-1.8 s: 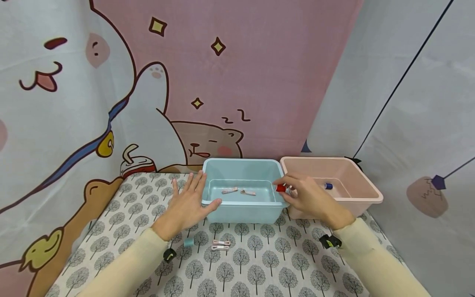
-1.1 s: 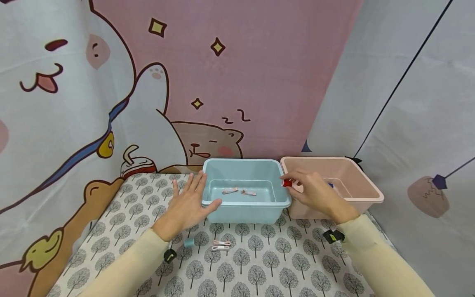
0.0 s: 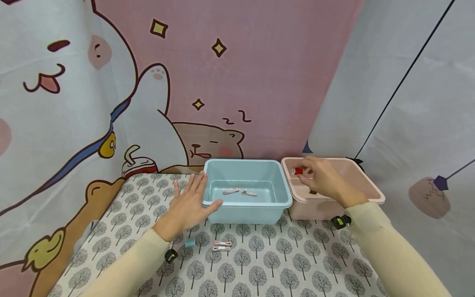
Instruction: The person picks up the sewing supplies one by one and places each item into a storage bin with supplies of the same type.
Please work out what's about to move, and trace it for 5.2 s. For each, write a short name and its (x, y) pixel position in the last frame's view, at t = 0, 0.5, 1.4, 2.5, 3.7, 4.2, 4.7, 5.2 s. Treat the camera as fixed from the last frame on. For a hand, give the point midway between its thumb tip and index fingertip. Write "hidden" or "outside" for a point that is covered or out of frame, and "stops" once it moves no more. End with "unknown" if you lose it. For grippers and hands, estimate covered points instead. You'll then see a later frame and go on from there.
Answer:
red thread spool: (298, 171) (304, 163) (307, 160) (295, 185) stops
right hand: (302, 172) (306, 164) (310, 161) (309, 157) (303, 170) (298, 181) (291, 189) (286, 198)

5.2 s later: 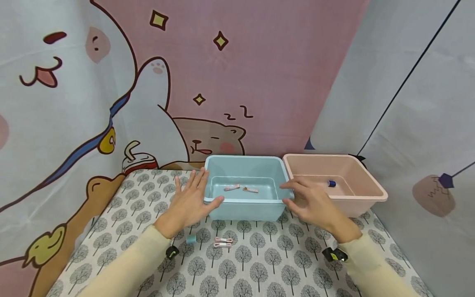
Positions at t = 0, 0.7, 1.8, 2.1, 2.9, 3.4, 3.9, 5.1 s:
right hand: (288, 195) (275, 210) (248, 241) (243, 244) (231, 249) (228, 248) stops

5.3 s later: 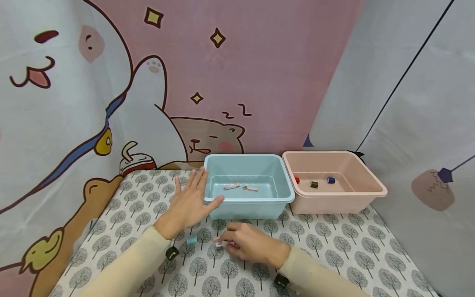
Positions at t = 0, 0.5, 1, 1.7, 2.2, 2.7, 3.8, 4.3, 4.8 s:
pink and white sewing clip: (220, 240) (227, 237) (232, 231) (237, 220) (242, 207) (248, 193) (253, 171) (253, 162) (252, 156)
right hand: (227, 247) (232, 240) (237, 235) (241, 223) (246, 209) (252, 197) (257, 172) (257, 165) (256, 158)

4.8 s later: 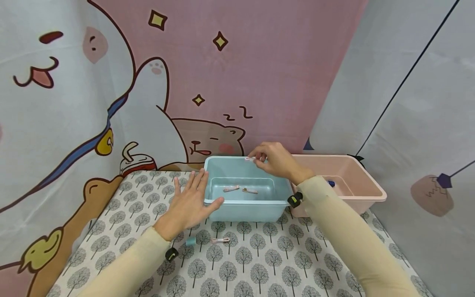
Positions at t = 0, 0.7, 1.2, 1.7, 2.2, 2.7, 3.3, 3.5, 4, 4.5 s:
pink and white sewing clip: (252, 158) (253, 154) (258, 189) stops
right hand: (257, 160) (259, 154) (262, 156) (261, 159) (258, 166) (260, 177) (257, 193) (255, 200) (248, 217) (241, 232)

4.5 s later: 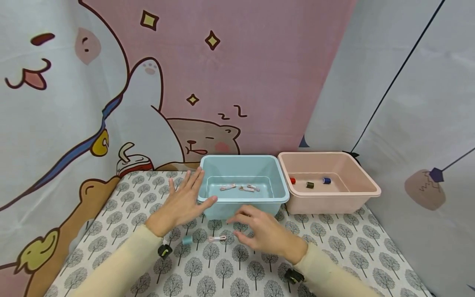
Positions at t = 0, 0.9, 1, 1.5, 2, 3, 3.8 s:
right hand: (236, 230) (223, 239) stops

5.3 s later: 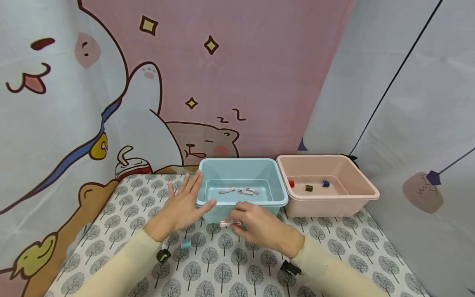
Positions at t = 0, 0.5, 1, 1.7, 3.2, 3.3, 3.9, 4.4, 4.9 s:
pink and white sewing clip: (229, 224) (232, 215) (236, 199) (239, 181) (220, 162) (219, 161) (215, 188) stops
right hand: (232, 226) (236, 219) (240, 202) (243, 183) (223, 163) (222, 162) (220, 161) (222, 161) (224, 167)

